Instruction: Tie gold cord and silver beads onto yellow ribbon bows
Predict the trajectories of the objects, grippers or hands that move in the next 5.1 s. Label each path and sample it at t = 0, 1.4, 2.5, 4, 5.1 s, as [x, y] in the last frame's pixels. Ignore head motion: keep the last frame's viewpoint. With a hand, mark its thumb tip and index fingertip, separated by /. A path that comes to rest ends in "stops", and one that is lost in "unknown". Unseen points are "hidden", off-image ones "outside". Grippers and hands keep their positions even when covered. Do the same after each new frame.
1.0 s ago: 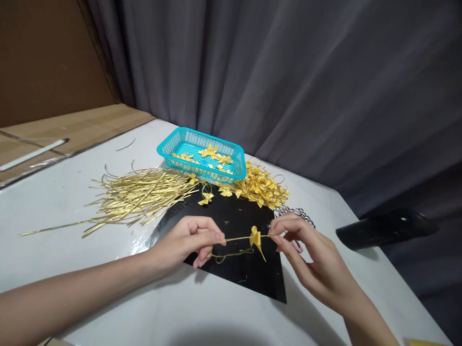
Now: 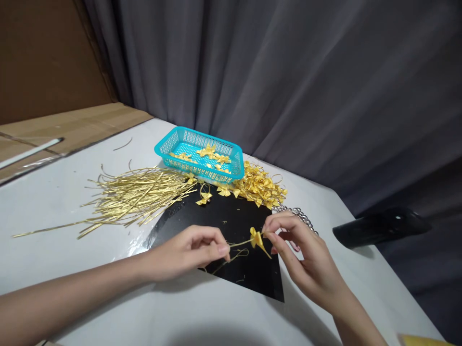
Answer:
yellow ribbon bow: [256, 239] [228, 251] [231, 257] [224, 229] [162, 147]
gold cord with needle: [240, 244] [237, 249] [222, 277] [211, 267] [240, 226]
left hand: [231, 246]/[226, 258] [229, 250]/[222, 256] [232, 252]/[224, 263] [222, 229]/[220, 235] [159, 154]/[158, 145]
right hand: [272, 232]/[267, 234] [251, 248]/[245, 253] [243, 254]/[238, 257] [214, 273]/[208, 244] [285, 270]/[277, 271]

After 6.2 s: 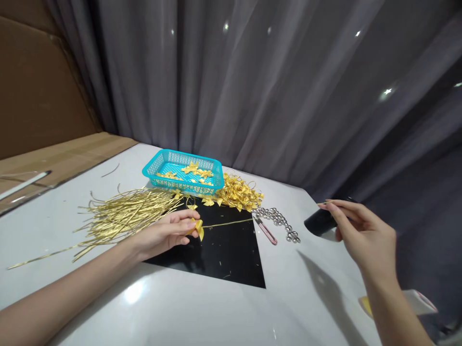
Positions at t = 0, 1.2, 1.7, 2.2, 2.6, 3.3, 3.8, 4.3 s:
yellow ribbon bow: [199, 229] [221, 277] [224, 281] [226, 285] stops
gold cord with needle: [249, 220] [313, 242] [281, 248] [257, 252] [256, 251] [256, 252] [255, 251] [258, 256]
left hand: [197, 225]/[198, 219] [208, 284]/[210, 291] unknown

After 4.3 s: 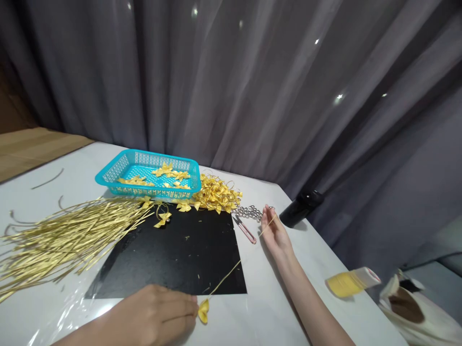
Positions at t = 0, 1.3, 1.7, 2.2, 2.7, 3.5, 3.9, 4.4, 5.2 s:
yellow ribbon bow: [204, 310] [202, 311] [201, 311] [200, 305] [198, 303] [199, 308] [202, 302] [196, 293] [192, 284]
gold cord with needle: [238, 262] [235, 259] [234, 256] [231, 262] [228, 238] [234, 214] [247, 200] [244, 195] [237, 246]
silver bead: [272, 210] [261, 220] [258, 220] [250, 229] [224, 241] [182, 288] [200, 296] hidden hidden
left hand: [191, 327]/[206, 325] [187, 327]/[203, 325] [187, 326]/[205, 326] [186, 317]/[200, 314] [184, 314]/[197, 312] [179, 319]/[197, 318] [186, 308]/[193, 313] [185, 298]/[195, 292] [191, 284]/[191, 286]
right hand: [270, 209]/[270, 210] [260, 214]/[260, 209] [258, 214]/[253, 206] [252, 230]/[251, 204] [268, 200]/[269, 179] [274, 147]/[286, 117] [282, 119]/[299, 71] [282, 106]/[313, 74] [267, 191]/[273, 186]

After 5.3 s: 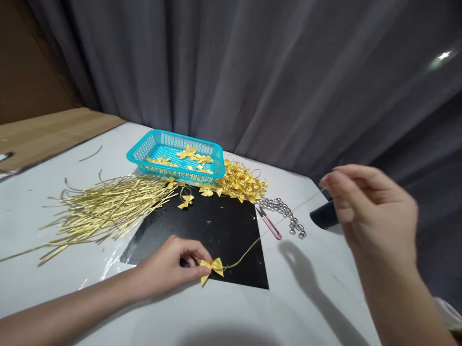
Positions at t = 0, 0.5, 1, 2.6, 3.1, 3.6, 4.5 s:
yellow ribbon bow: [212, 268] [218, 271] [208, 271] [210, 274] [209, 277] stops
gold cord with needle: [266, 234] [243, 234] [219, 269] [238, 239] [230, 232] stops
left hand: [211, 268]/[211, 270] [200, 273]/[216, 274] [197, 269]/[203, 276] [201, 276]/[202, 282] [198, 277]/[197, 283] [199, 275]/[198, 282] [201, 270]/[199, 278]
right hand: [331, 174]/[339, 168] [272, 198]/[272, 200] [220, 255]/[219, 261] [270, 202]/[270, 206] [216, 264]/[217, 274] [217, 265]/[217, 277] [216, 268]/[218, 282]

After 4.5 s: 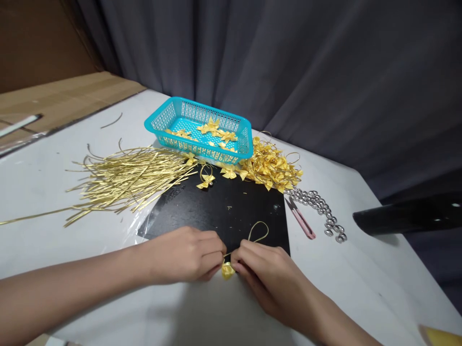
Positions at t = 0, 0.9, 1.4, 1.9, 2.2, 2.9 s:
gold cord with needle: [256, 224] [251, 225] [251, 224] [251, 224] [249, 226] [249, 229]
left hand: [220, 260]/[216, 267] [214, 261]/[220, 264] [219, 258]/[216, 264] [222, 261]/[218, 265] [222, 265]/[219, 270] [233, 255]/[231, 261]
right hand: [237, 262]/[237, 276] [231, 258]/[231, 267] [230, 259]/[228, 269] [234, 263]/[231, 271] [239, 258]/[238, 268] [243, 267]/[236, 265]

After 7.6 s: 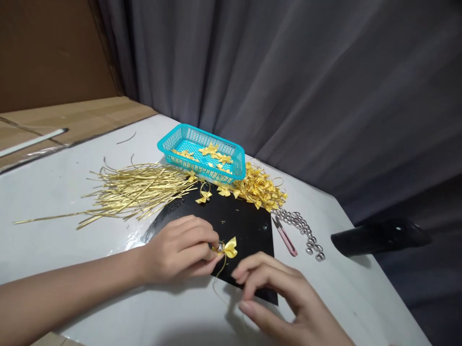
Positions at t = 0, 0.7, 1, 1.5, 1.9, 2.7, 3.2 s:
yellow ribbon bow: [230, 249] [231, 251] [232, 262] [229, 255] [224, 240] [232, 251] [234, 249]
gold cord with needle: [218, 275] [229, 294] [228, 296] [241, 258] [231, 263] [236, 275] [234, 276]
left hand: [217, 251]/[213, 260] [221, 260]/[219, 266] [231, 255]/[222, 257] [226, 260]/[217, 247] [227, 247]/[217, 241] [232, 245]/[230, 254] [232, 252]/[229, 248]
right hand: [242, 298]/[247, 307] [234, 273]/[237, 277] [248, 279]/[248, 280] [260, 263]/[257, 269] [243, 253]/[245, 259] [232, 260]/[237, 265] [235, 254]/[241, 259]

